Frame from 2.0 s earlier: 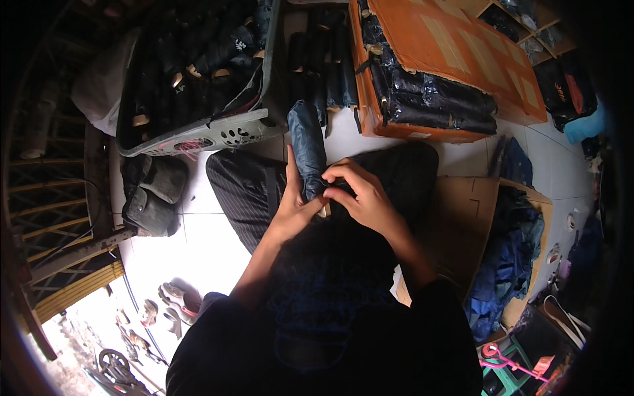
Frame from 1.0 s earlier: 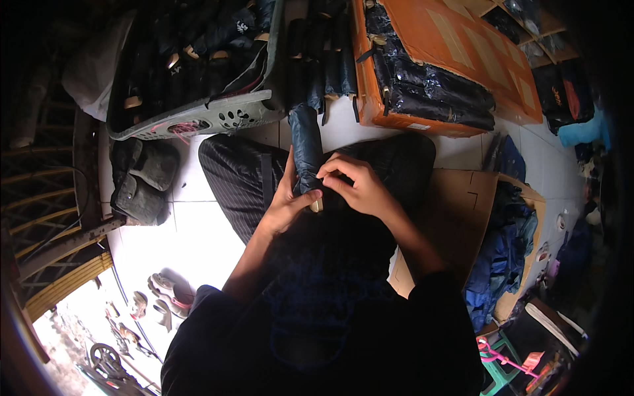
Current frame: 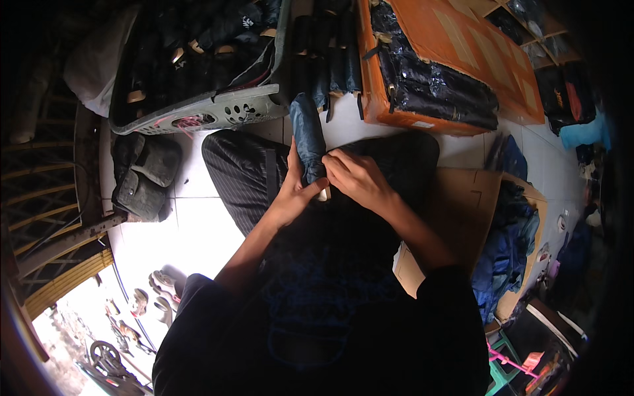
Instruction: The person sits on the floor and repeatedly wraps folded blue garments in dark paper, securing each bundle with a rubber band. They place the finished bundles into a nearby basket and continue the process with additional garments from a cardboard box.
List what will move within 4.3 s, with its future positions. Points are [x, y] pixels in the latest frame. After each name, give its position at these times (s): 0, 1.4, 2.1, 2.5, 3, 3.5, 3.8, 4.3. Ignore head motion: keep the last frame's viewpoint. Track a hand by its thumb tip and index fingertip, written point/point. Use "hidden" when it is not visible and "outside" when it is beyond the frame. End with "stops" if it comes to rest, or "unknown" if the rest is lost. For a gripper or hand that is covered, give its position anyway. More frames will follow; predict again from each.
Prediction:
folded umbrella in blue sleeve: [309, 142] [325, 143] [327, 149] [324, 151] [324, 155] [323, 156] [321, 150] [317, 146]
left hand: [325, 183]/[299, 136] [334, 187]/[304, 139] [334, 194]/[311, 147] [333, 191]/[313, 149] [325, 172]/[316, 152] [328, 176]/[312, 149] [327, 172]/[307, 146] [321, 162]/[309, 141]
right hand: [330, 171]/[330, 162] [343, 179]/[344, 171] [334, 186]/[341, 179] [337, 181]/[339, 177] [337, 182]/[343, 175] [344, 178]/[344, 175] [340, 184]/[343, 180] [343, 184]/[343, 181]

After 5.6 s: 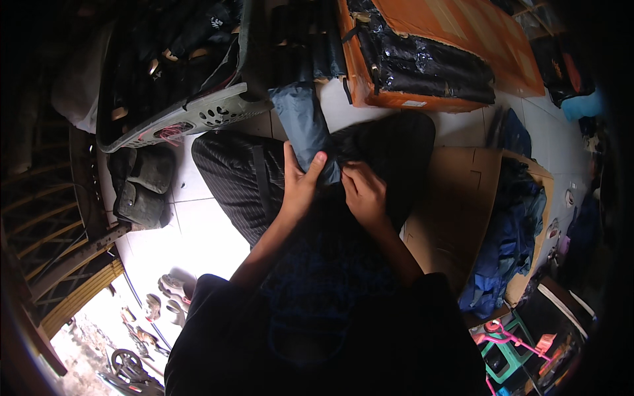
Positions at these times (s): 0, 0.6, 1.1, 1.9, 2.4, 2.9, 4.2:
folded umbrella in blue sleeve: [306, 134] [304, 133] [317, 75] [325, 54] stops
blue fabric umbrella sleeve: hidden hidden hidden hidden [506, 261] [529, 264] [333, 184]
left hand: [321, 149]/[307, 137] [316, 151]/[305, 138] [309, 157]/[304, 139] [309, 146]/[314, 139] [318, 149]/[324, 144] [346, 148]/[353, 140] [325, 139]/[319, 141]
right hand: [344, 174]/[346, 167] [331, 165]/[320, 160] [326, 104]/[324, 106] [443, 191]/[444, 175] [503, 263]/[512, 264] [539, 266]/[550, 276] [350, 144]/[356, 149]

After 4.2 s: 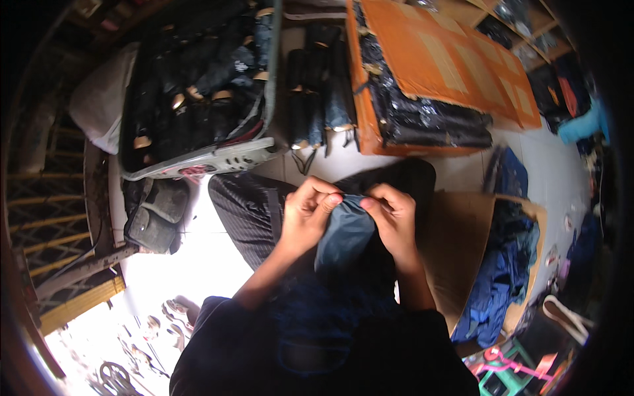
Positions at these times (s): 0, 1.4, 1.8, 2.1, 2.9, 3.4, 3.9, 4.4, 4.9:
blue fabric umbrella sleeve: [344, 233] [338, 193] [342, 190] [342, 184] [339, 193] hidden hidden hidden hidden
folded blue umbrella with white logo: [222, 115] [222, 115] [222, 115] [222, 115] [199, 113] [295, 169] [362, 174] [359, 179] [368, 184]
right hand: [360, 198]/[365, 203] [348, 200]/[351, 203] [350, 197]/[352, 198] [344, 200]/[345, 190] [347, 199]/[352, 187] [348, 218]/[323, 147] [375, 157]/[357, 146] [363, 167]/[354, 155] [382, 175]/[361, 163]

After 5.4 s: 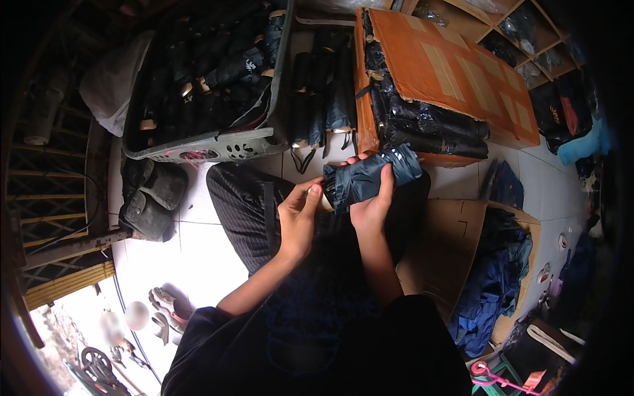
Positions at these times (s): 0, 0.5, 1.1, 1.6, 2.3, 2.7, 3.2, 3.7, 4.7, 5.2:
folded blue umbrella with white logo: [369, 178] [369, 180] [368, 198] [372, 221] [372, 192] [375, 188] [397, 201] [374, 225] [355, 214] [354, 211]
left hand: [317, 187]/[324, 182] [321, 190]/[325, 187] [309, 202]/[323, 207] [312, 225]/[326, 225] [315, 195]/[324, 204] [333, 197]/[337, 201] [364, 225]/[366, 226] [336, 203]/[343, 189] [343, 202]/[339, 194] [333, 198]/[317, 189]
right hand: [387, 166]/[368, 154] [391, 169]/[368, 160] [388, 190]/[361, 176] [386, 221]/[367, 203] [385, 179]/[375, 172] [381, 175]/[374, 169] [415, 195]/[393, 180] [389, 209]/[365, 208] [349, 218]/[362, 196] [345, 220]/[357, 198]

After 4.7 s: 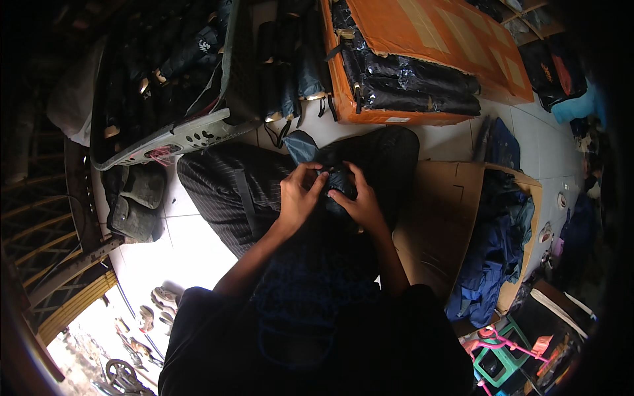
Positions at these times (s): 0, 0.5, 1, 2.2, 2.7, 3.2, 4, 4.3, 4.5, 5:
folded blue umbrella with white logo: [340, 185] [337, 184] [332, 185] [322, 199] [322, 198] [330, 203] [320, 203] stops
left hand: [324, 175]/[319, 167] [312, 172]/[295, 164] [319, 182]/[324, 176] [306, 184]/[312, 179] [307, 182]/[317, 181] [316, 194]/[318, 186] [317, 190]/[310, 172] [305, 186]/[303, 173] [311, 190]/[306, 175] [308, 183]/[303, 170]
right hand: [332, 191]/[345, 166] [327, 195]/[339, 169] [319, 201]/[338, 159] [314, 210]/[321, 189] [314, 209]/[324, 186] [316, 209]/[330, 190] [308, 216]/[322, 186] [308, 216]/[323, 187] [308, 214]/[324, 190] [308, 210]/[325, 190]

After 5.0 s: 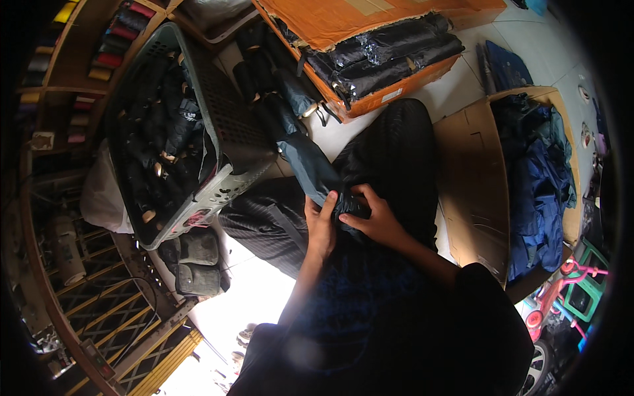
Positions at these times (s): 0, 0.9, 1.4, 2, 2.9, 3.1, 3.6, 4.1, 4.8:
blue fabric umbrella sleeve: [311, 170] [300, 167] [286, 165] [281, 169] [291, 177] [269, 174] [282, 170] [302, 175] [284, 182]
folded blue umbrella with white logo: [350, 207] [352, 214] [345, 211] [343, 217] [343, 217] [318, 215] [317, 200] [323, 198] [304, 192]
left hand: [332, 194]/[326, 183] [330, 197]/[332, 189] [323, 203]/[328, 187] [324, 201]/[327, 188] [325, 205]/[334, 191] [295, 198]/[308, 177] [326, 201]/[326, 182] [348, 207]/[346, 189] [318, 191]/[310, 184]
right hand: [342, 218]/[352, 193] [346, 225]/[348, 193] [342, 233]/[338, 206] [340, 234]/[335, 205] [334, 227]/[331, 192] [326, 230]/[317, 197] [334, 223]/[329, 211] [333, 216]/[328, 198] [331, 218]/[332, 197]

